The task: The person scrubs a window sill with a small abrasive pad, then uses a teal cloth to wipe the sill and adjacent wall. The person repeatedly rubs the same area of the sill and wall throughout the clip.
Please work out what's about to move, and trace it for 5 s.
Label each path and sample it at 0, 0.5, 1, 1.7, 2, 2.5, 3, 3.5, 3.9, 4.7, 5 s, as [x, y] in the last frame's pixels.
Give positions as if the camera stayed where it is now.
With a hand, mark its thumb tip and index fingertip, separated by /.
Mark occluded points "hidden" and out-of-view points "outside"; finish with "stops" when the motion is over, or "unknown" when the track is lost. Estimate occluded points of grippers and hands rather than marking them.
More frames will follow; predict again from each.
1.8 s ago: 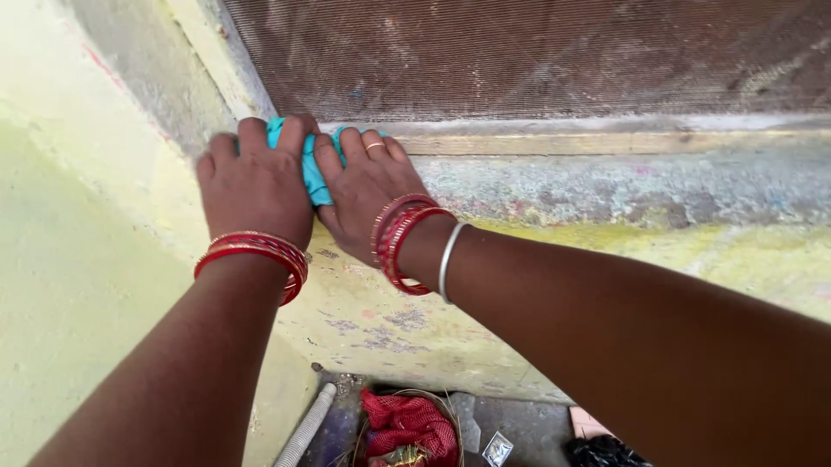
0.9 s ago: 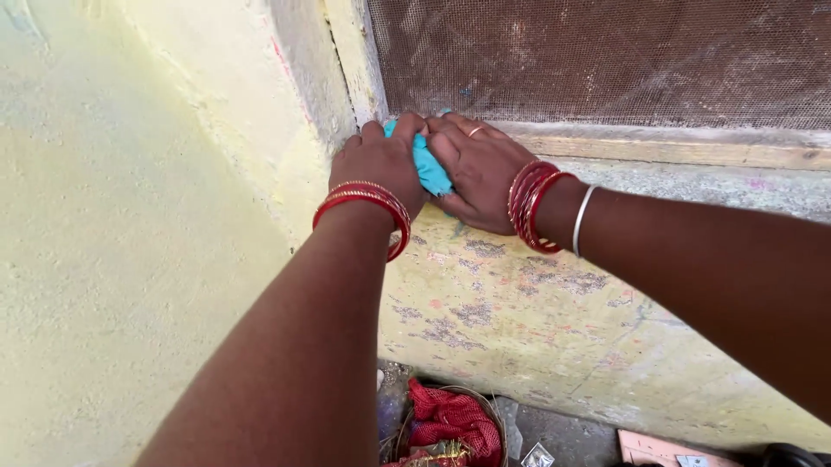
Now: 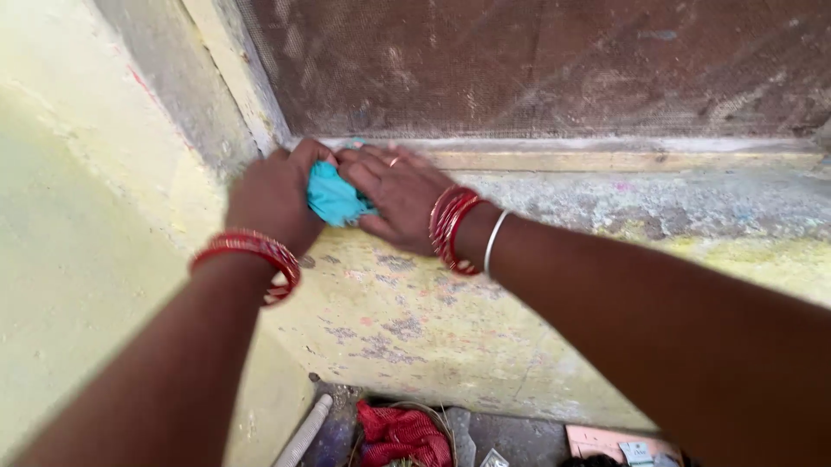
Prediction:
teal cloth: [334, 193] [331, 189] [329, 176] [323, 175] [315, 170] [318, 176] [327, 188] [344, 187] [345, 193] [352, 193] [381, 192]
left hand: [336, 194]/[326, 167] [364, 205]/[340, 166] [352, 192]/[313, 163] [356, 187]/[319, 166] [329, 183]/[301, 159] [341, 182]/[296, 152] [358, 195]/[330, 167] [369, 193]/[341, 157] [367, 201]/[337, 167] [376, 199]/[342, 161] [408, 206]/[377, 169]
right hand: [360, 219]/[342, 166] [355, 228]/[355, 137] [362, 225]/[357, 144] [365, 228]/[364, 139] [367, 224]/[362, 139] [355, 235]/[353, 133] [358, 241]/[356, 135] [362, 239]/[356, 134] [360, 244]/[355, 138] [370, 235]/[347, 138] [402, 240]/[380, 148]

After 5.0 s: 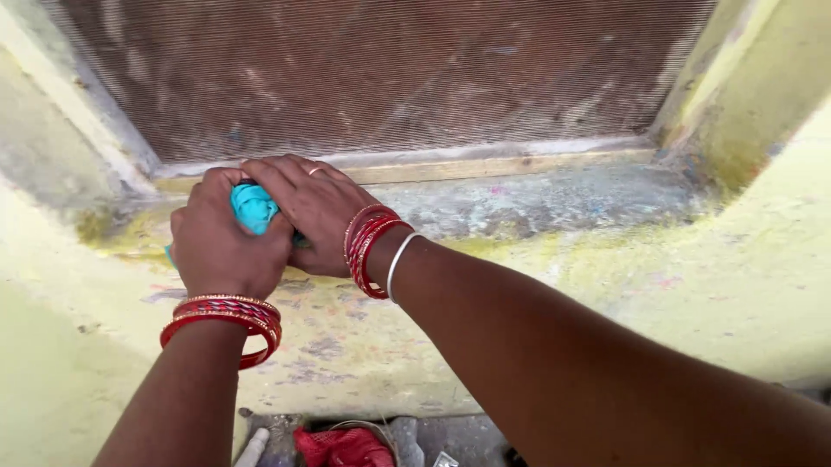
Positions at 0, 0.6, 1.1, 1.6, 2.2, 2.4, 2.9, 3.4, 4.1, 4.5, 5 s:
teal cloth: [255, 208] [299, 207] [388, 214] [363, 213] [445, 204] [402, 201] [484, 195] [482, 199] [548, 188] [509, 191] [434, 208]
left hand: [288, 219]/[248, 183] [319, 227]/[284, 170] [402, 241]/[382, 177] [378, 234]/[355, 178] [454, 233]/[438, 167] [416, 226]/[394, 163] [493, 220]/[479, 157] [483, 227]/[471, 165] [557, 216]/[548, 152] [511, 220]/[505, 154] [442, 230]/[429, 167]
right hand: [285, 254]/[245, 161] [315, 233]/[303, 154] [396, 243]/[399, 165] [371, 240]/[366, 163] [447, 228]/[456, 154] [418, 225]/[416, 151] [489, 221]/[494, 144] [485, 225]/[492, 151] [548, 220]/[561, 141] [508, 226]/[528, 141] [442, 235]/[443, 159]

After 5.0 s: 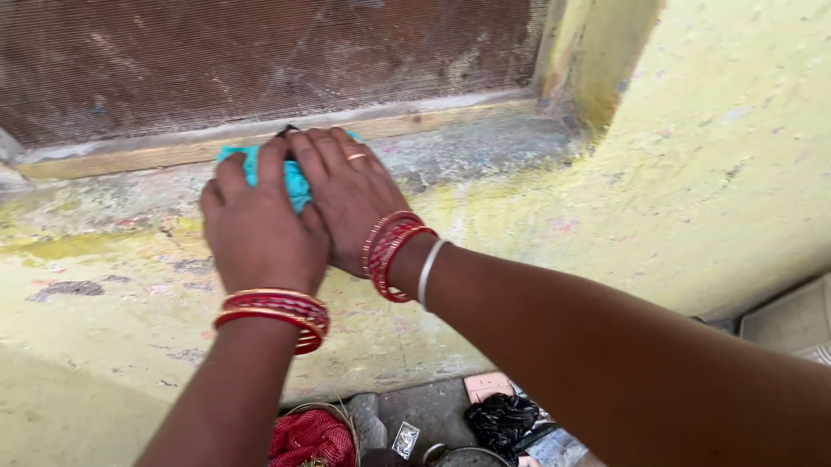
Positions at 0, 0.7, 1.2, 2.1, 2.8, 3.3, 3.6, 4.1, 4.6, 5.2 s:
teal cloth: [295, 183] [133, 202] [30, 213] outside outside [1, 221] [117, 199] [169, 192] [135, 182] [146, 186]
left hand: [309, 206]/[280, 139] [136, 233]/[118, 161] [50, 242]/[6, 176] outside outside [28, 245]/outside [139, 221]/[107, 163] [177, 212]/[154, 154] [154, 206]/[119, 152] [166, 208]/[136, 158]
right hand: [308, 212]/[295, 128] [145, 243]/[142, 151] [50, 271]/[26, 163] outside outside [18, 249]/[12, 190] [129, 226]/[123, 152] [173, 220]/[176, 146] [148, 219]/[141, 152] [156, 218]/[157, 161]

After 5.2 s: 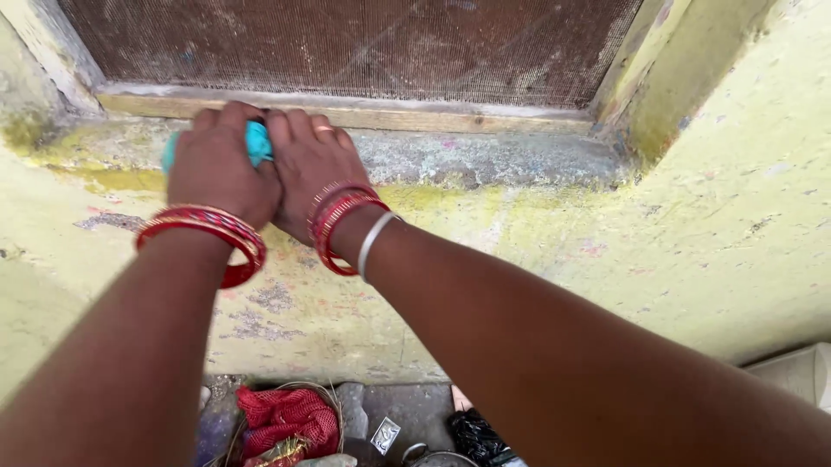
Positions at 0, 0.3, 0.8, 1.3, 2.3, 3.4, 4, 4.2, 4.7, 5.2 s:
teal cloth: [257, 143] [334, 146] [277, 145] [226, 139] [373, 150] [456, 129] [536, 137] [504, 141] [296, 129] [173, 130]
left hand: [267, 165]/[251, 117] [341, 171]/[333, 118] [275, 165]/[269, 115] [234, 162]/[216, 107] [378, 178]/[370, 116] [460, 151]/[447, 102] [534, 162]/[536, 109] [499, 162]/[499, 110] [303, 152]/[288, 104] [177, 145]/[156, 108]
right hand: [262, 171]/[272, 123] [338, 177]/[348, 123] [272, 194]/[292, 113] [234, 189]/[238, 113] [376, 185]/[384, 117] [461, 166]/[465, 111] [522, 198]/[534, 164] [482, 201]/[502, 138] [286, 196]/[313, 112] [184, 207]/[177, 97]

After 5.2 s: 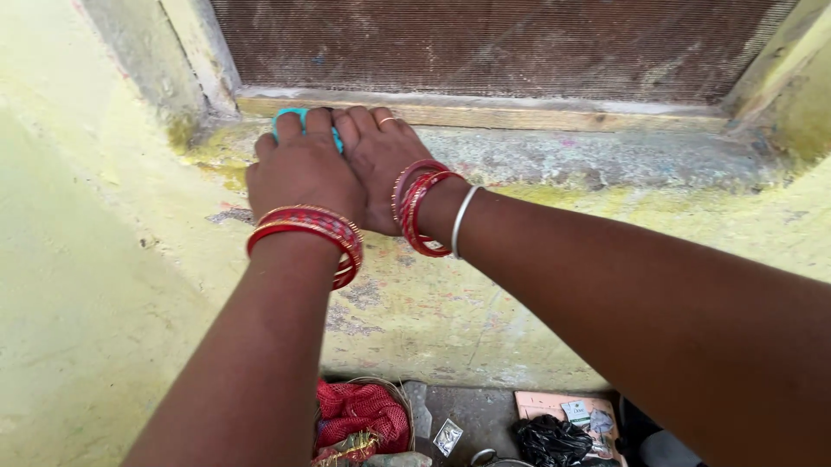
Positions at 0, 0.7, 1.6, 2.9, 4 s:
teal cloth: [334, 139] [328, 141] [274, 213] outside outside
left hand: [339, 153]/[321, 119] [328, 150]/[312, 123] [287, 245]/[260, 198] outside outside
right hand: [336, 207]/[338, 109] [325, 199]/[328, 114] [292, 249]/[277, 181] outside outside

